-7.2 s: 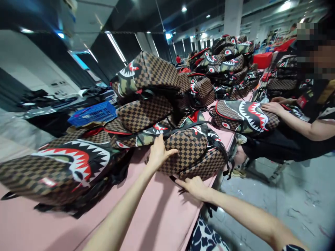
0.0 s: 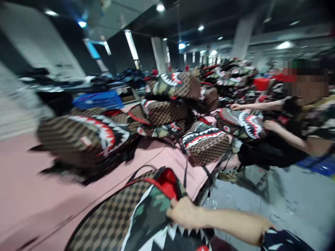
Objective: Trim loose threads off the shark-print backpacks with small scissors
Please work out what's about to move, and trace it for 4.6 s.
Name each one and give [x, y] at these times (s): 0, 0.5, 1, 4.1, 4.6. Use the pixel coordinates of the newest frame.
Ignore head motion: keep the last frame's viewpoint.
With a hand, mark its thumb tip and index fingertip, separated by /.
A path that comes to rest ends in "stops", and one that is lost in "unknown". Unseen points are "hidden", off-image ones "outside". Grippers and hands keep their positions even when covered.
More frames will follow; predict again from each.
checkered shark-print backpack: [144, 222] [168, 204] [155, 250] outside outside
clear pen with black cap: [51, 227] [51, 227] [51, 227] [40, 220] [167, 215]
right hand: [177, 218]/[173, 216] [189, 233]/[189, 225] [199, 200]/[198, 196] [164, 195]/[160, 198] [142, 222]/[142, 229]

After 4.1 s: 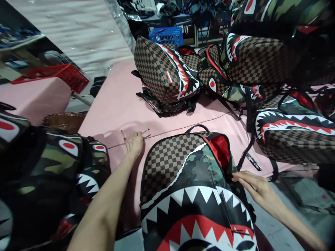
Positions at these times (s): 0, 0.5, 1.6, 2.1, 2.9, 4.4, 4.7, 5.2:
checkered shark-print backpack: [195, 202] [207, 234] outside outside outside outside outside outside
clear pen with black cap: [141, 133] [280, 239] outside outside outside outside stops
left hand: [144, 135]/[142, 135] [268, 227]/[262, 215] [214, 165]/[215, 161] [213, 182]/[208, 170] [241, 214]/[225, 202] [241, 214]/[225, 200] [242, 216]/[228, 204] [243, 216]/[227, 203]
right hand: [241, 181]/[231, 177] [237, 212]/[229, 213] outside outside [245, 222]/[243, 222] [241, 220]/[239, 221] stops

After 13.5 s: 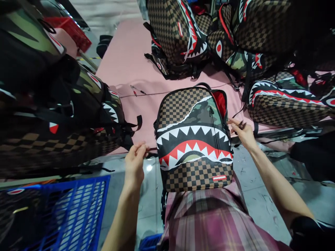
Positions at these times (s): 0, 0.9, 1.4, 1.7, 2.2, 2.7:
checkered shark-print backpack: [194, 141] [216, 146] [226, 148] [228, 151] [231, 155] [234, 156]
small thread scissors: [241, 125] [259, 127] [267, 127] [263, 128] [261, 129] [271, 131]

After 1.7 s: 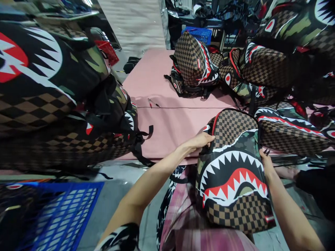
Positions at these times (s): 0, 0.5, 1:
checkered shark-print backpack: [233, 171] [236, 176] [240, 176]
small thread scissors: [266, 151] [265, 153] [275, 155]
left hand: [215, 137]/[209, 145] [220, 139]/[216, 147] [225, 139]/[221, 147]
right hand: [259, 149]/[258, 151] [257, 151]/[256, 152] [268, 150]/[265, 151]

